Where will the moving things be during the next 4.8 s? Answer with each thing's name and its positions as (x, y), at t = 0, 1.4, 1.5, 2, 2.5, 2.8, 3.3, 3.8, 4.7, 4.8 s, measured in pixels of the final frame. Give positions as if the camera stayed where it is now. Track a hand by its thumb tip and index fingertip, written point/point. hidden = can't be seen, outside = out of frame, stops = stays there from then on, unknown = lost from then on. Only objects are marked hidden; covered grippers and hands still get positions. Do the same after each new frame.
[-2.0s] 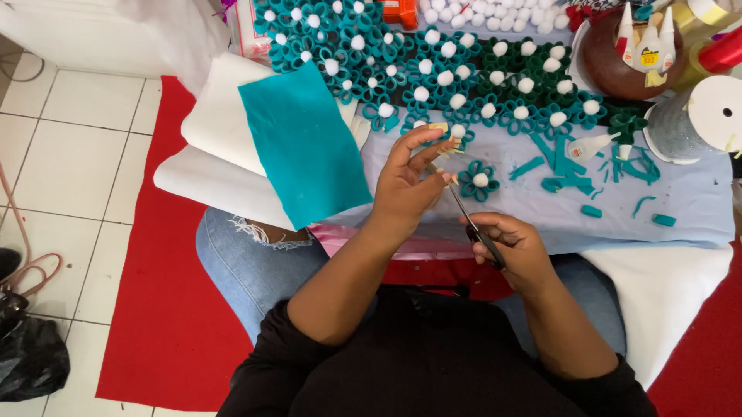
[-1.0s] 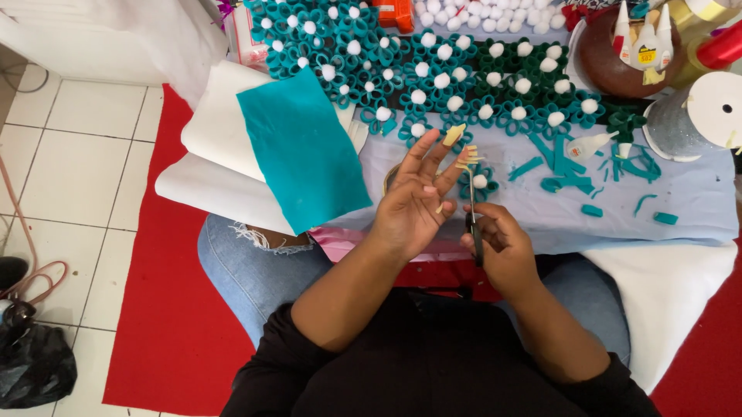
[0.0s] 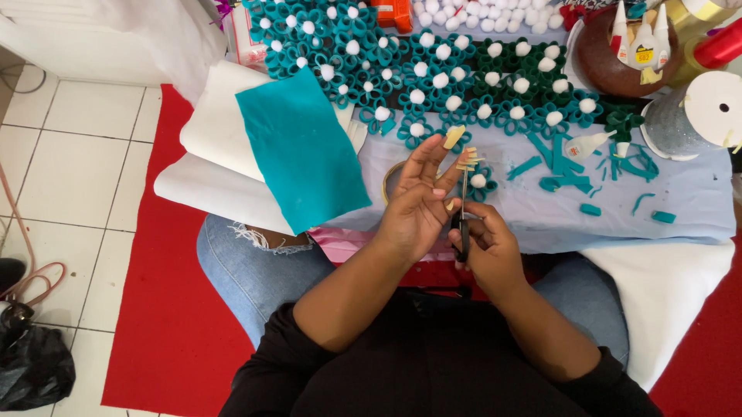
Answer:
black-handled scissors: (463, 222) (454, 225) (453, 225) (452, 237) (477, 222) (477, 220) (475, 218) (473, 211) (484, 212) (500, 210)
wide piece of yellowish tape: (453, 137) (430, 122) (429, 120) (428, 122) (458, 136) (459, 137) (462, 140) (461, 139) (448, 129) (454, 135)
thin yellowish tape strips: (468, 159) (442, 141) (442, 141) (442, 142) (472, 161) (474, 162) (475, 161) (473, 159) (461, 155) (466, 163)
left hand: (442, 196)/(439, 137) (443, 174)/(429, 132) (443, 174)/(428, 130) (440, 172)/(426, 129) (434, 195)/(441, 133) (436, 198)/(444, 135) (441, 198)/(447, 136) (439, 195)/(446, 136) (434, 181)/(438, 130) (440, 185)/(445, 135)
right hand: (451, 232)/(460, 208) (455, 239)/(456, 215) (456, 238)/(456, 214) (448, 249)/(452, 218) (469, 234)/(468, 207) (467, 234)/(470, 205) (464, 230)/(472, 203) (464, 225)/(476, 203) (474, 223)/(487, 199) (486, 219)/(498, 195)

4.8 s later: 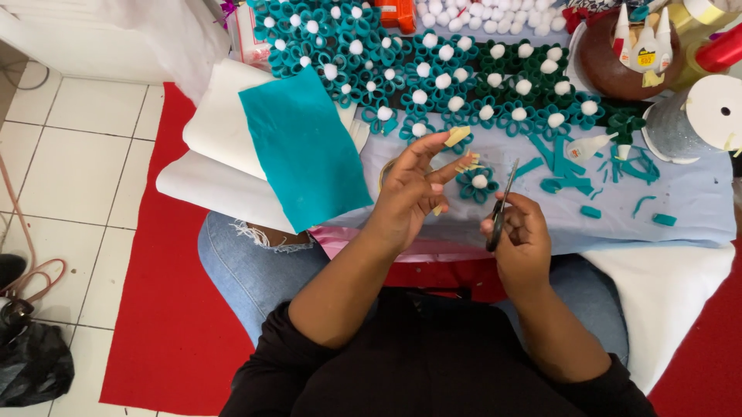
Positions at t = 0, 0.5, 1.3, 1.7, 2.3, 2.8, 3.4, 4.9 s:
black-handled scissors: (501, 211) (479, 230) (541, 188) (541, 187) (542, 186) (538, 193) (527, 198) (527, 197)
wide piece of yellowish tape: (457, 136) (453, 137) (490, 160) (493, 162) (494, 159) (456, 135) (456, 138) (462, 141)
thin yellowish tape strips: (468, 163) (468, 168) (494, 186) (497, 188) (502, 189) (469, 152) stops
left hand: (442, 185)/(448, 136) (441, 186)/(444, 137) (475, 211)/(483, 170) (477, 214)/(488, 175) (472, 215)/(483, 169) (460, 190)/(458, 150) (456, 187)/(462, 153) (456, 188)/(455, 144)
right hand: (487, 220)/(499, 197) (463, 241)/(474, 214) (499, 196)/(547, 175) (499, 194)/(546, 174) (504, 190)/(553, 172) (496, 199)/(549, 176) (486, 206)/(530, 184) (487, 205)/(534, 182)

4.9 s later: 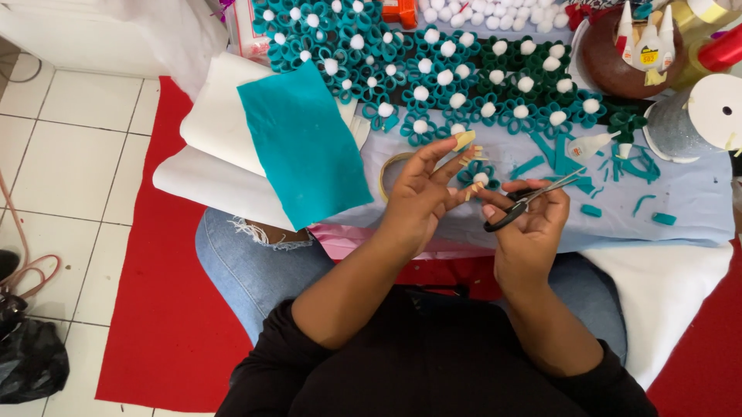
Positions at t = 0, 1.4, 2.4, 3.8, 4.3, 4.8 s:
black-handled scissors: (529, 197) (531, 197) (501, 179) (517, 171) (504, 194) (482, 204)
wide piece of yellowish tape: (464, 140) (475, 150) (450, 130) (480, 152) (443, 121) (432, 116)
thin yellowish tape strips: (473, 155) (482, 166) (461, 143) hidden (457, 144) (469, 148)
left hand: (457, 188)/(457, 144) (475, 199)/(472, 161) (446, 179)/(443, 138) (468, 203)/(489, 172) (441, 194)/(426, 127) (452, 215)/(391, 124)
right hand: (489, 205)/(536, 183) (490, 199)/(544, 184) (470, 184)/(516, 154) (479, 188)/(527, 152) (493, 210)/(492, 177) (464, 222)/(466, 193)

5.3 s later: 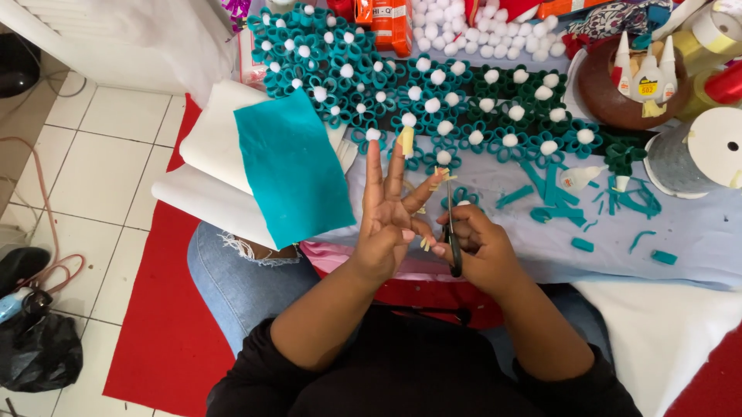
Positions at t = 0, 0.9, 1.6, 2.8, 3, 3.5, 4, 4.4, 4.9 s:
black-handled scissors: (452, 232) (450, 229) (450, 228) (447, 229) (447, 227) (446, 226) (449, 222) (460, 218) (477, 239)
wide piece of yellowish tape: (406, 141) (413, 141) (414, 142) (415, 143) (414, 145) (415, 144) (414, 142) (418, 147) (438, 171)
thin yellowish tape strips: (441, 176) (442, 176) (442, 175) (442, 178) (442, 178) (441, 178) (440, 174) (434, 184) (421, 197)
left hand: (416, 234)/(371, 145) (410, 225)/(382, 143) (409, 222)/(386, 144) (409, 225)/(391, 146) (409, 226)/(392, 147) (409, 224)/(392, 146) (407, 219)/(400, 148) (410, 200)/(403, 139) (417, 208)/(427, 154)
right hand: (434, 247)/(440, 221) (435, 245)/(440, 221) (433, 244)/(439, 220) (431, 244)/(439, 221) (430, 243)/(438, 220) (429, 239)/(437, 219) (435, 235)/(443, 212) (450, 236)/(458, 201) (474, 265)/(468, 231)

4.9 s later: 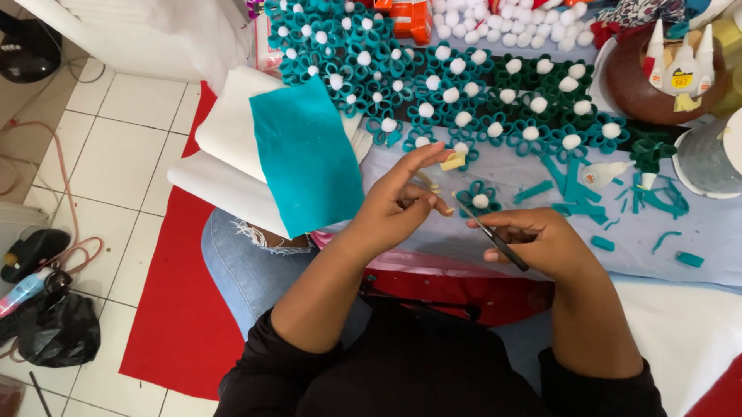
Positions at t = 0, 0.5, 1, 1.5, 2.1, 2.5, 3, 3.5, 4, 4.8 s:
black-handled scissors: (489, 233) (480, 237) (477, 232) (489, 229) (525, 202) (503, 218) (506, 220) (515, 211) stops
wide piece of yellowish tape: (452, 161) (453, 155) (459, 155) (457, 157) (460, 177) (442, 181) (451, 193) (473, 219) (480, 218) (474, 211)
thin yellowish tape strips: (434, 188) (442, 198) (445, 200) (445, 202) (441, 200) (439, 200) hidden hidden hidden hidden
left hand: (429, 199)/(441, 143) (428, 188)/(450, 142) (429, 192)/(452, 159) (431, 193)/(446, 162) (433, 195)/(429, 141) (429, 187)/(412, 140) (439, 201)/(440, 149) (461, 232)/(477, 191) (465, 231)/(483, 180) (463, 216)/(467, 174)
right hand: (485, 259)/(481, 224) (475, 258)/(469, 228) (478, 251)/(463, 231) (518, 215)/(469, 233) (497, 213)/(514, 177) (486, 236)/(494, 203) (497, 246)/(500, 207) (489, 219)/(519, 200) (490, 215)/(524, 197) (485, 207)/(525, 195)

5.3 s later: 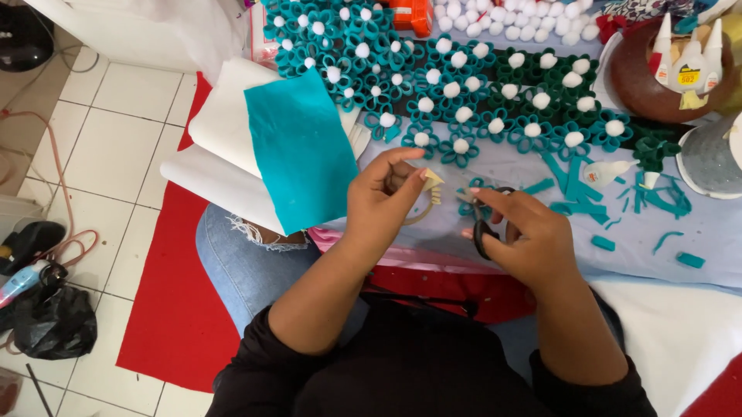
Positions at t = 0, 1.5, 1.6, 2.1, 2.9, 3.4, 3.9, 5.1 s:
wide piece of yellowish tape: (431, 180) (451, 185) (450, 185) (449, 186) (449, 187) (450, 186) (450, 184) (425, 146)
left hand: (423, 175)/(422, 154) (443, 185)/(439, 155) (443, 185)/(439, 155) (443, 184)/(441, 156) (444, 186)/(441, 158) (444, 185)/(441, 157) (442, 185)/(439, 158) (417, 177)/(415, 138)
right hand: (477, 222)/(478, 191) (464, 235)/(470, 198) (464, 234)/(471, 198) (464, 233)/(472, 196) (465, 233)/(471, 195) (466, 232)/(472, 197) (467, 231)/(473, 194) (476, 223)/(479, 189)

